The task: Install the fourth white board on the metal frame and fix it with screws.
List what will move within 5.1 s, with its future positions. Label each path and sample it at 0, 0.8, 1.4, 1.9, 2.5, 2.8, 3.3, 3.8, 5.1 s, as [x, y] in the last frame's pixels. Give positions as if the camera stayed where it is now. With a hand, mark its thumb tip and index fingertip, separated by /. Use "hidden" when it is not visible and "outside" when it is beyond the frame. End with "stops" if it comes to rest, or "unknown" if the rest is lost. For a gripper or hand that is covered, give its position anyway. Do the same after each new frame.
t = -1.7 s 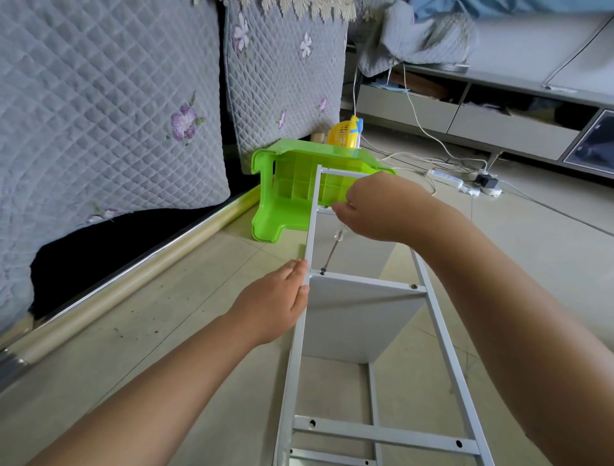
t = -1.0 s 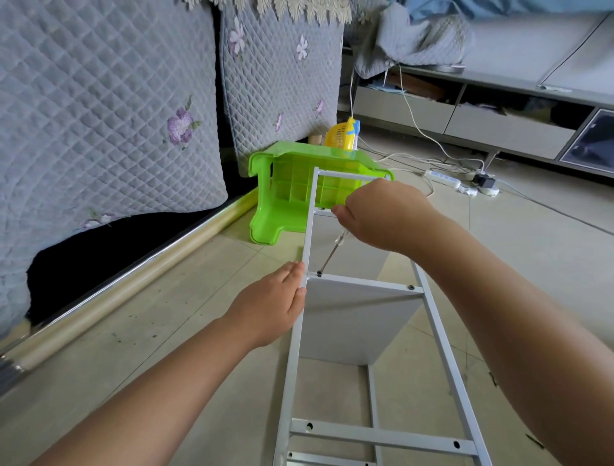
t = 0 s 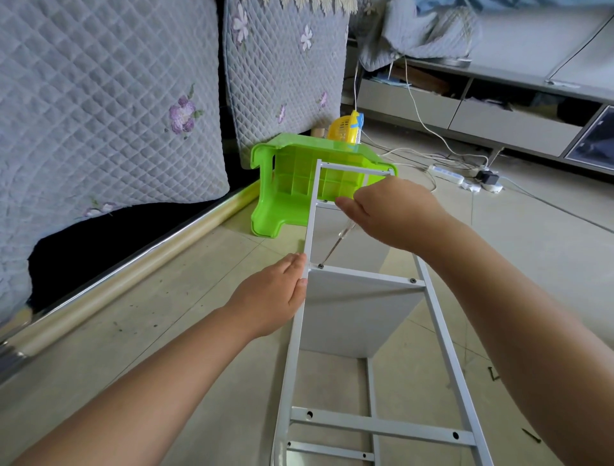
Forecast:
screwdriver with clear handle: [342, 234] [340, 235] [339, 237] [332, 235] [334, 233] [337, 230] [331, 230] [341, 235] [342, 236]
left hand: [302, 273]/[306, 245] [305, 272]/[307, 247] [307, 270]/[306, 247] [312, 272]/[308, 245] [305, 281]/[293, 298] [305, 292]/[298, 297] [306, 285]/[301, 283] [303, 290]/[302, 286] [302, 297]/[300, 295]
right hand: [335, 196]/[373, 217] [337, 215]/[343, 215] [332, 214]/[347, 212] [328, 216]/[333, 214] [338, 212]/[329, 211] [335, 199]/[352, 210] [324, 216]/[326, 214] [347, 220]/[367, 226] [353, 211]/[363, 237]

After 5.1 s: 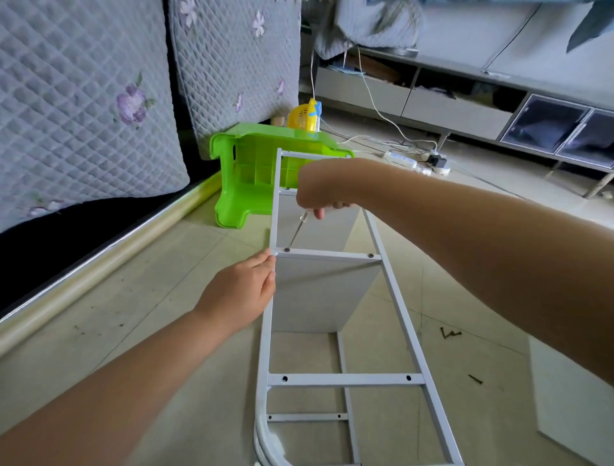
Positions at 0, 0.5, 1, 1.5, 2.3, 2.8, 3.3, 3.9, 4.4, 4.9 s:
screwdriver with clear handle: [303, 218] [365, 203] [403, 296] [409, 374] stops
white metal shelf frame: [325, 272] [324, 271] [314, 269] [304, 275] [319, 273] [311, 261] [306, 247] [293, 219] [294, 217] [292, 233]
left hand: [269, 276]/[267, 276] [274, 260]/[266, 267] [413, 244]/[381, 228] [382, 242]/[368, 222] [271, 234]/[262, 241] [266, 218]/[259, 233] [260, 206]/[257, 221] [249, 182]/[242, 195] [254, 173]/[244, 181] [336, 211]/[325, 203]
right hand: [311, 193]/[321, 216] [380, 199]/[383, 218] [411, 293]/[410, 295] [413, 376]/[419, 382] [371, 241]/[374, 247] [361, 225]/[363, 233] [351, 216]/[354, 220] [333, 187]/[333, 195] [335, 179]/[336, 191] [383, 210]/[378, 210]

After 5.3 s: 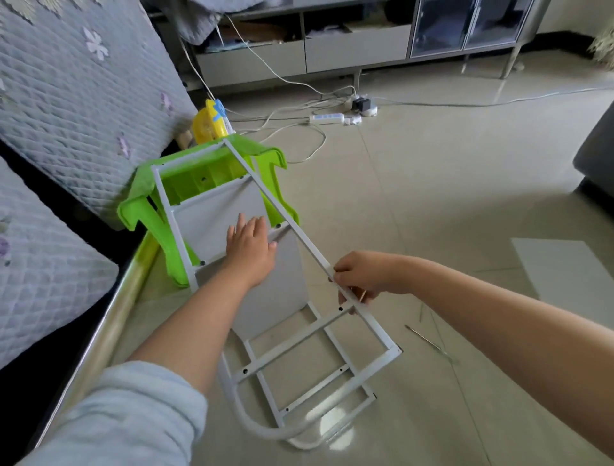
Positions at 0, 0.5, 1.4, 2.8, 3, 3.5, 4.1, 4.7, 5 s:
white metal shelf frame: [261, 279] [254, 263] [318, 282] [318, 282] [318, 282] [318, 282] [249, 265] [242, 266] [238, 265]
white board: [566, 279] [566, 279] [566, 279] outside outside outside [520, 431] [431, 431] [394, 443]
left hand: [270, 238]/[259, 218] [245, 270]/[228, 259] [478, 281]/[469, 279] [537, 263]/[537, 258] [536, 240]/[526, 240] [403, 245]/[395, 241] [322, 281]/[320, 259] [295, 313]/[273, 320] [288, 317]/[280, 315]
right hand: [336, 275]/[335, 288] [319, 249]/[317, 264] [575, 283]/[570, 289] outside outside [523, 232]/[527, 222] [445, 277]/[440, 261] [392, 276]/[413, 268] [381, 293]/[401, 288]

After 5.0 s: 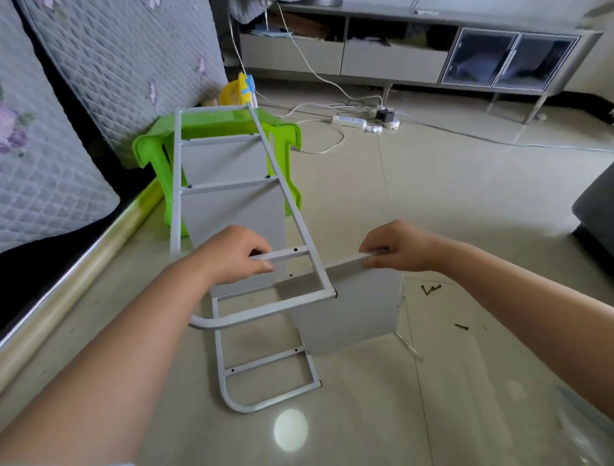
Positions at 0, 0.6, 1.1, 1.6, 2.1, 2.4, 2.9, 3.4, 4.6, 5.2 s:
white board: [343, 304] [364, 329] [359, 360] [325, 359] [310, 316] [306, 314] [273, 316] [266, 323] [257, 326] [255, 325]
left hand: [272, 264]/[264, 262] [289, 268]/[281, 267] [272, 261]/[271, 259] [271, 258]/[265, 264] [286, 278]/[281, 269] [279, 279]/[279, 271] [257, 283]/[261, 276] [255, 284]/[262, 279] [252, 288]/[239, 286] [247, 284]/[240, 284]
right hand: [363, 260]/[382, 258] [377, 286]/[390, 284] [371, 326]/[401, 315] [323, 318]/[339, 310] [313, 281]/[327, 278] [347, 277]/[368, 273] [313, 276]/[321, 273] [329, 288]/[332, 288] [310, 290]/[313, 286] [308, 284]/[309, 280]

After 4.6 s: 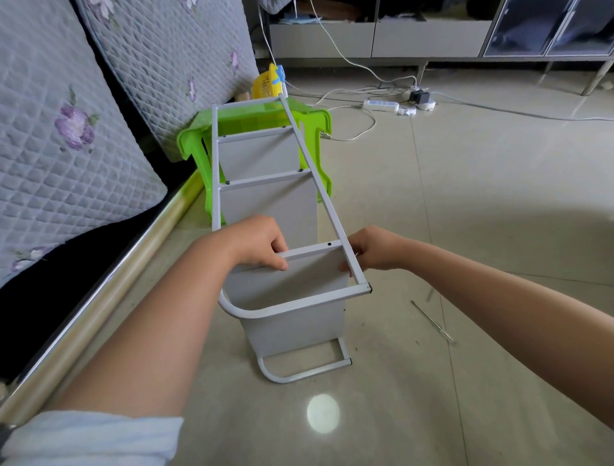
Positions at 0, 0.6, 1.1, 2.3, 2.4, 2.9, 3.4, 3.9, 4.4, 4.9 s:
left hand: [286, 264]/[274, 263] [282, 261]/[276, 260] [283, 262]/[278, 258] [303, 252]/[280, 262] [299, 252]/[279, 260] [298, 251]/[281, 261] [300, 254]/[279, 267] [299, 255]/[280, 266] [300, 250]/[286, 252] [300, 255]/[290, 252]
right hand: [340, 268]/[343, 265] [338, 262]/[340, 259] [338, 263]/[338, 258] [342, 238]/[352, 251] [343, 236]/[350, 247] [345, 237]/[346, 243] [345, 239]/[347, 241] [344, 240]/[348, 239] [343, 248]/[329, 237] [343, 245]/[348, 251]

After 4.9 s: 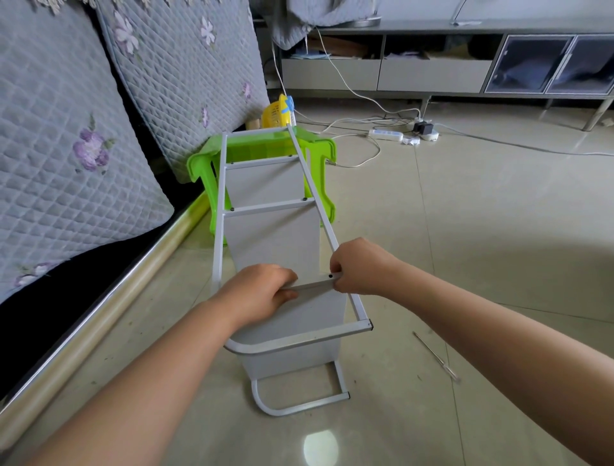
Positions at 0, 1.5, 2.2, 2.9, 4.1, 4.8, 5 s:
white metal shelf frame: [273, 233] [268, 235] [273, 234] [273, 221] [277, 221] [267, 217] [267, 218]
white board: [292, 327] [288, 327] [286, 326] [284, 337] stops
left hand: [299, 282]/[290, 278] [293, 280]/[279, 283] [306, 276]/[289, 284] [340, 260]/[327, 216] [361, 247]/[343, 217] [254, 233]/[253, 237] [259, 233]/[257, 239]
right hand: [343, 274]/[347, 281] [323, 277]/[322, 260] [352, 265]/[341, 268] [470, 343]/[465, 349] [454, 325]/[452, 323] [338, 244]/[335, 247] [340, 273]/[336, 273]

